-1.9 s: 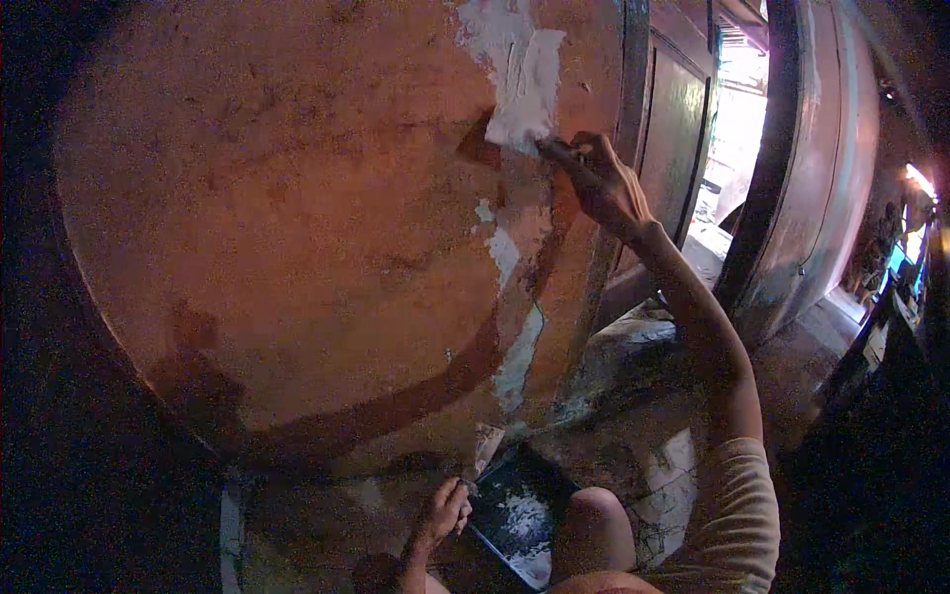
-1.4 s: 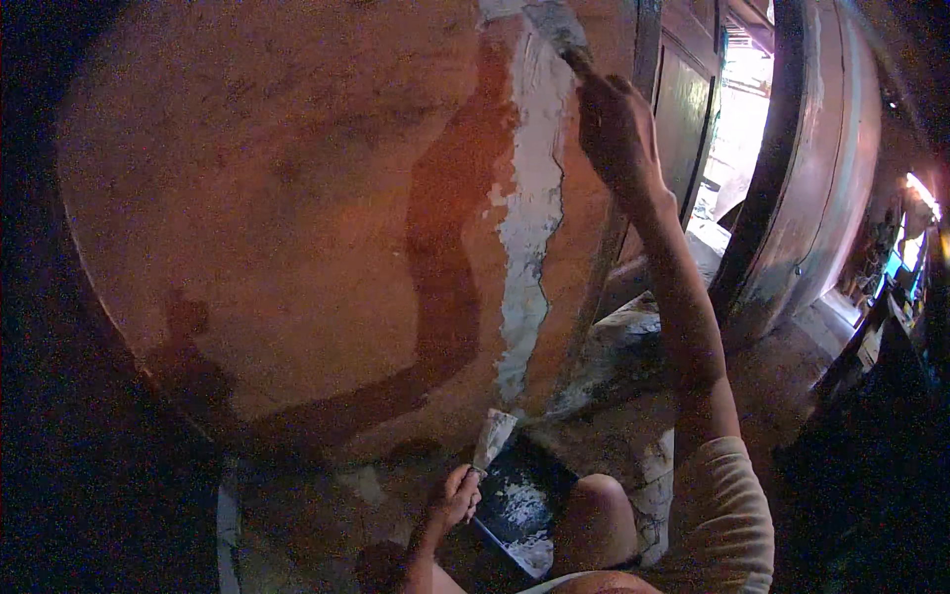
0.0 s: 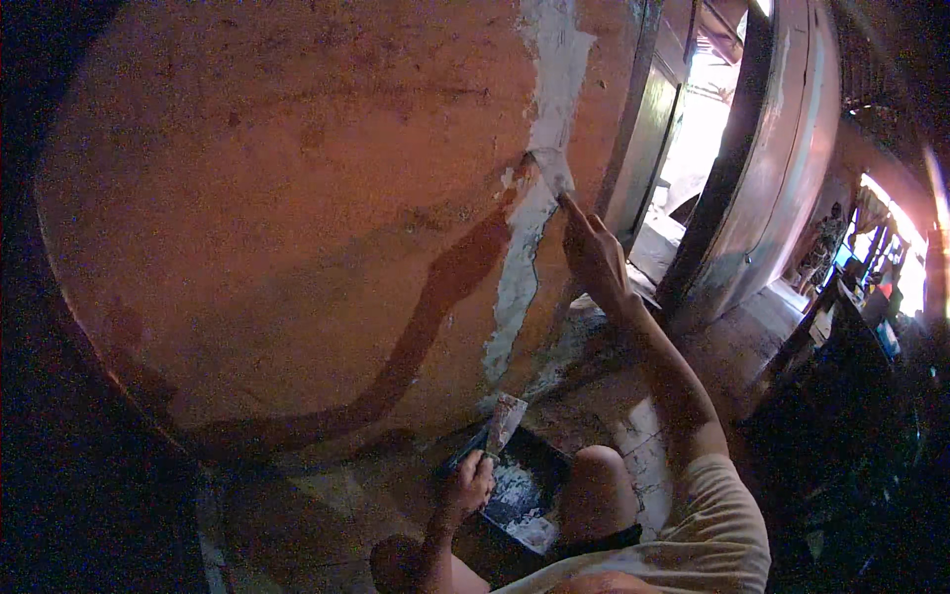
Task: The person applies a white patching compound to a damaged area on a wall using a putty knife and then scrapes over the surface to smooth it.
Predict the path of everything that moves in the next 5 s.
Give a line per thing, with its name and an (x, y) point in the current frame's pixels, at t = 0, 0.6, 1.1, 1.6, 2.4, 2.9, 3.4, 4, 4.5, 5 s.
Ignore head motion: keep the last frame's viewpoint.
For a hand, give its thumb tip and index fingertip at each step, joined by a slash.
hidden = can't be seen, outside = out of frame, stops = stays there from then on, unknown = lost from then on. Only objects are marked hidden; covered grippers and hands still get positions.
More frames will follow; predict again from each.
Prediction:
putty knife with dark handle: (564, 198) (548, 147) (548, 137) (585, 58) (557, 110) (570, 84) (568, 68) (583, 65) (582, 43) (576, 109)
right hand: (576, 220)/(573, 187) (560, 173)/(558, 136) (553, 169)/(552, 140) (604, 69)/(612, 46) (584, 134)/(564, 108) (571, 105)/(577, 99) (576, 93)/(577, 81) (585, 103)/(584, 67) (585, 78)/(582, 70) (579, 153)/(574, 119)

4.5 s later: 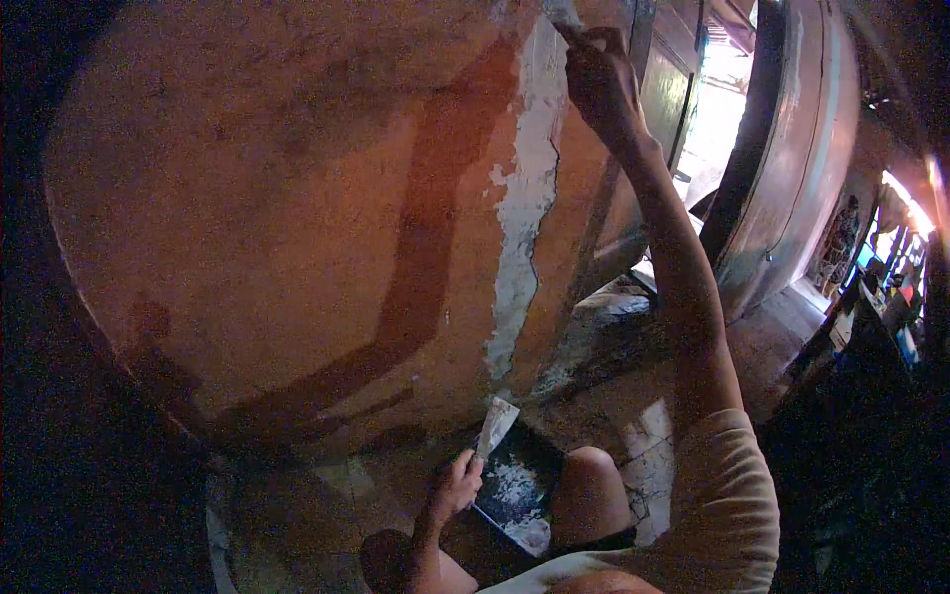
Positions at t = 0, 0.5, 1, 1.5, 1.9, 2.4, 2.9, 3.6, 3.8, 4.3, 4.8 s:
putty knife with dark handle: (570, 31) (568, 101) (550, 150) (549, 92) (570, 46) (523, 353) (505, 416) (526, 385) (522, 395) (524, 433) (602, 69)
putty knife with stained blade: (482, 450) (482, 453) (482, 453) (478, 455) (482, 457) (456, 427) (449, 453) (447, 441) (446, 446) (455, 441) (457, 435)
left hand: (479, 456)/(480, 462) (477, 458)/(478, 466) (476, 459)/(477, 470) (475, 457)/(476, 465) (477, 462)/(478, 469) (448, 440)/(456, 457) (438, 452)/(460, 456) (442, 453)/(445, 453) (442, 456)/(447, 461) (445, 451)/(454, 463) (451, 440)/(460, 445)
right hand: (576, 68)/(572, 59) (573, 147)/(566, 111) (561, 179)/(558, 145) (561, 127)/(555, 99) (573, 78)/(564, 48) (540, 370)/(530, 343) (522, 436)/(503, 414) (545, 386)/(533, 371) (541, 396)/(527, 384) (547, 423)/(533, 411) (613, 112)/(614, 78)

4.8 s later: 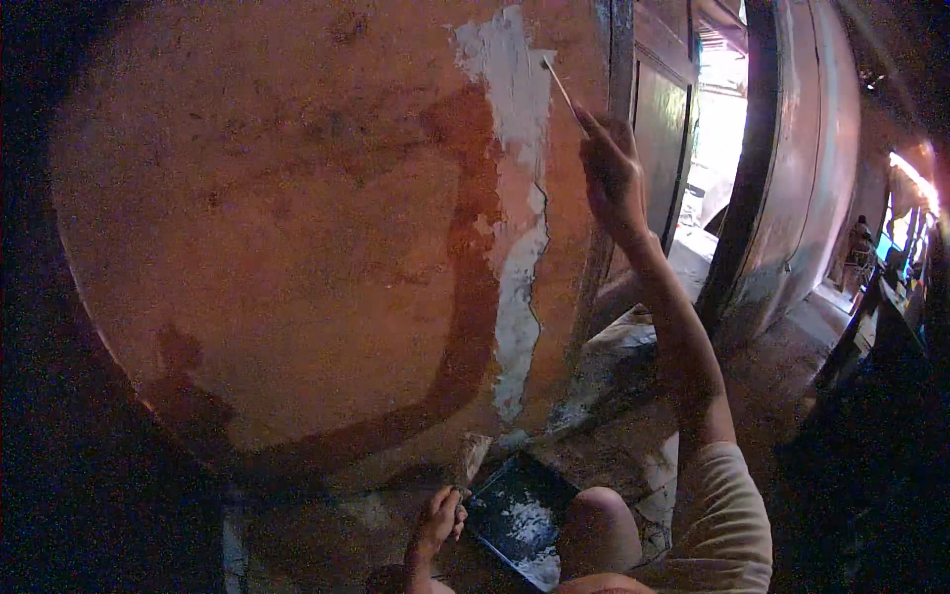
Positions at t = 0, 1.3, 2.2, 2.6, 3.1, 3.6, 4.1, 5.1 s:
putty knife with dark handle: (570, 104) (541, 98) (534, 97) (526, 127) (528, 90) (541, 162) (518, 177) (525, 97)
right hand: (588, 148)/(583, 112) (555, 123)/(540, 88) (542, 127)/(529, 84) (537, 162)/(521, 123) (532, 130)/(523, 90) (546, 194)/(548, 154) (534, 203)/(518, 167) (536, 130)/(521, 93)

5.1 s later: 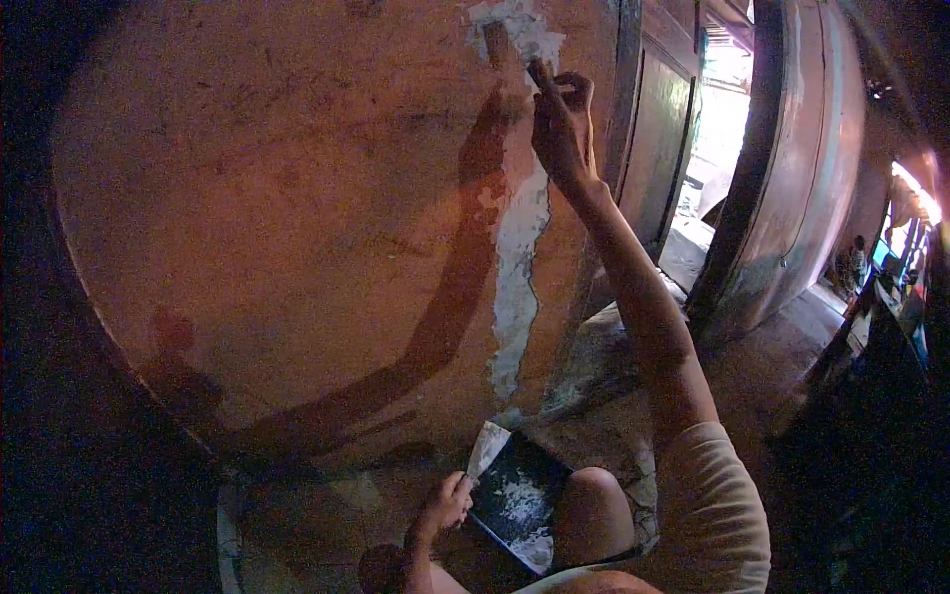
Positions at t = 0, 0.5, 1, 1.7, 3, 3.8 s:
putty knife with dark handle: (537, 67) (556, 81) (536, 116) (524, 313) (479, 404) (503, 429)
putty knife with stained blade: (472, 472) (475, 477) (473, 479) (453, 450) (446, 461) (432, 447)
left hand: (466, 476)/(470, 484) (467, 480)/(473, 486) (467, 481)/(471, 489) (441, 465)/(460, 474) (431, 464)/(456, 466) (413, 466)/(440, 466)
right hand: (546, 100)/(535, 62) (561, 125)/(550, 83) (553, 164)/(533, 122) (529, 331)/(525, 297) (500, 422)/(479, 395) (524, 443)/(502, 423)

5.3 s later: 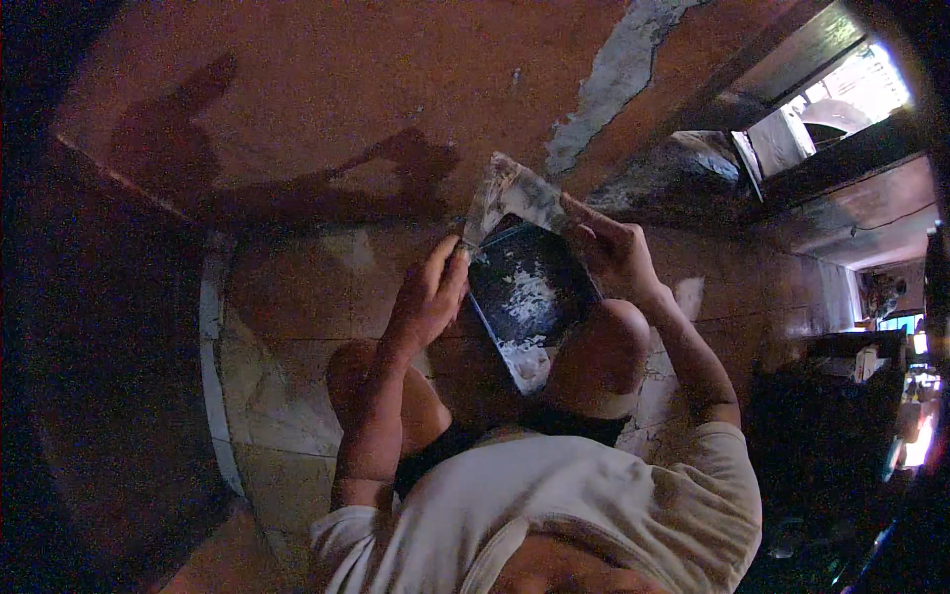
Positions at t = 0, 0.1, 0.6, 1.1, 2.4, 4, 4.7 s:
putty knife with dark handle: (561, 212) (550, 224) (811, 49) hidden hidden hidden hidden
putty knife with stained blade: (472, 238) (470, 236) (471, 257) (472, 252) (476, 263) stops
left hand: (464, 252)/(460, 241) (466, 247)/(464, 241) (462, 266)/(472, 270) (463, 257)/(470, 260) (469, 264)/(468, 258) (479, 263)/(479, 269) (470, 266)/(472, 273)
right hand: (586, 231)/(577, 204) (582, 237)/(572, 206) (799, 108)/(826, 74) unknown

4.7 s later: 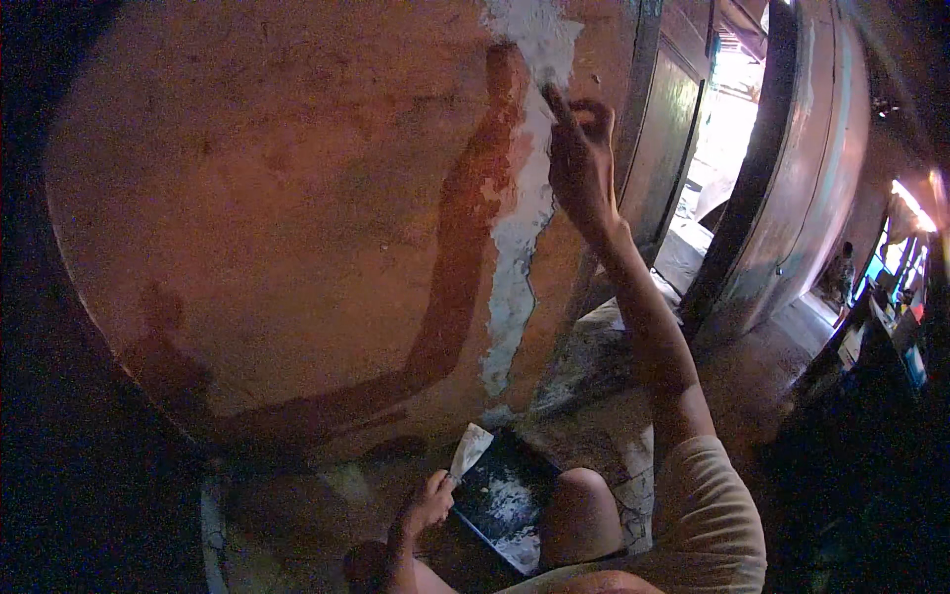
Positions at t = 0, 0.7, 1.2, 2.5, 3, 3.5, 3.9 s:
putty knife with dark handle: (552, 94) (558, 69) (566, 70) (564, 83) (545, 140) (545, 197) (481, 415)
left hand: (448, 476)/(452, 482) (451, 479)/(454, 483) (450, 480)/(454, 484) (451, 478)/(453, 475) (450, 477)/(452, 475) (446, 479)/(449, 479) (431, 458)/(447, 477)
right hand: (564, 148)/(550, 99) (564, 116)/(558, 70) (571, 116)/(562, 70) (579, 126)/(567, 77) (551, 172)/(546, 128) (557, 222)/(548, 192) (510, 435)/(486, 407)

